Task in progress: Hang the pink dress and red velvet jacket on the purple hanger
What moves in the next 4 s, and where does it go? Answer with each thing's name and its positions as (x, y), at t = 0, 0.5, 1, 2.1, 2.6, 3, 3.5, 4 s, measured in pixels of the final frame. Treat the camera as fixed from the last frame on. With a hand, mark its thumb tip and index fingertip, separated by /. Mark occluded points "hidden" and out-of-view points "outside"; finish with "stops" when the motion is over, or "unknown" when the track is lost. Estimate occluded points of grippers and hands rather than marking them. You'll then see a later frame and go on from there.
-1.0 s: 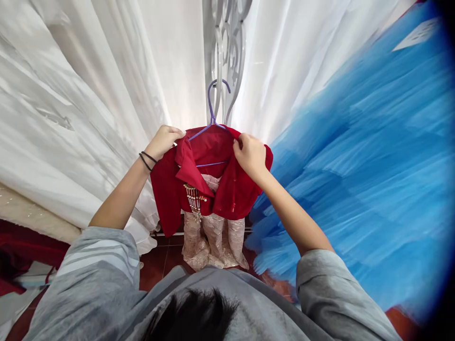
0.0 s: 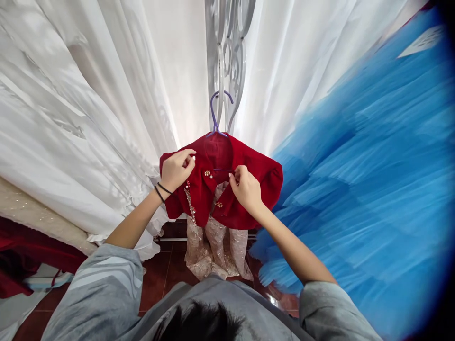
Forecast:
red velvet jacket: (220, 180) (220, 176) (221, 180) (221, 182) (213, 188) (211, 182) (220, 180) (220, 183)
left hand: (197, 159)/(202, 155) (201, 131)/(201, 133) (213, 173)/(211, 167) (176, 163)/(175, 160) (155, 165)/(153, 166) (154, 174)/(156, 182) (204, 195)/(195, 188) (197, 194)/(206, 196)
right hand: (229, 173)/(232, 170) (242, 143)/(240, 138) (251, 179)/(256, 164) (275, 196)/(279, 188) (198, 159)/(200, 166) (213, 174)/(213, 172) (224, 201)/(235, 189) (194, 200)/(195, 196)

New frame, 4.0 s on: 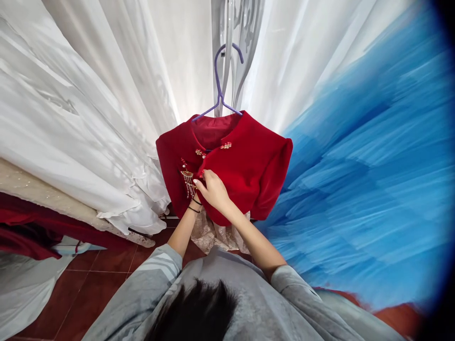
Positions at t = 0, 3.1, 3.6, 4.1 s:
red velvet jacket: (225, 165) hidden hidden (205, 255)
pink dress: (217, 235) (219, 201) (218, 197) (206, 199)
left hand: (200, 177)/(210, 179) (181, 191)/(190, 197) (184, 188)/(191, 188) (171, 145)/(172, 136)

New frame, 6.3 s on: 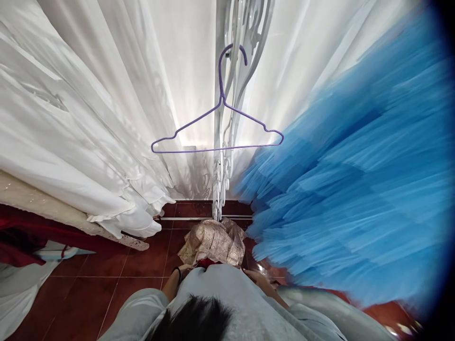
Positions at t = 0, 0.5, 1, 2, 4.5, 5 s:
red velvet jacket: (205, 262) (205, 262) (205, 262) (205, 262) (205, 262) (208, 250)
pink dress: hidden hidden (187, 201) (221, 187) (219, 195) (216, 193)

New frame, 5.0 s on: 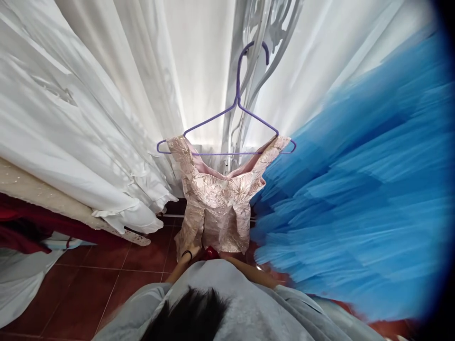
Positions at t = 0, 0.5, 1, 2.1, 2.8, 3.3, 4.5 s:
red velvet jacket: (209, 246) (213, 241) (227, 227) (231, 231) (224, 232) (175, 227) hidden
pink dress: (219, 199) (219, 199) (219, 199) (219, 199) (219, 199) (219, 199) (217, 211)

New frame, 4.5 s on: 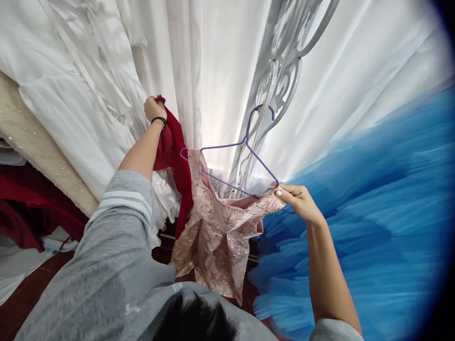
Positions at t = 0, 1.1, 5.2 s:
pink dress: (220, 227) (222, 224) (241, 241)
right hand: (274, 191)/(267, 190) (276, 192)/(268, 191) (285, 199)/(280, 192)

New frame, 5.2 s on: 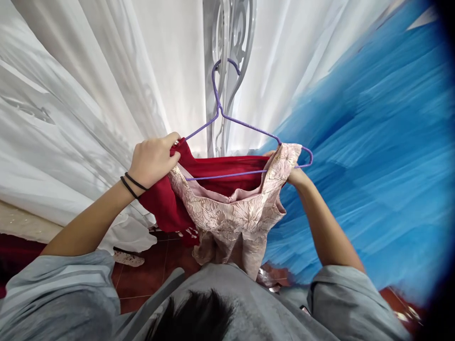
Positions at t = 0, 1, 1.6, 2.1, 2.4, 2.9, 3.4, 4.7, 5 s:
red velvet jacket: (199, 175) (200, 168) (207, 165) (220, 154) (220, 154) (234, 146) (218, 164) (224, 168) (223, 165)
pink dress: (231, 216) (224, 205) (223, 204) (227, 206) (222, 237) stops
left hand: (173, 153)/(175, 143) (181, 151)/(181, 141) (178, 149)/(180, 138) (180, 147)/(183, 134) (168, 150)/(168, 137) (182, 132)/(185, 123) (218, 176)/(220, 157) (241, 116)/(236, 126) (242, 108)/(238, 119)

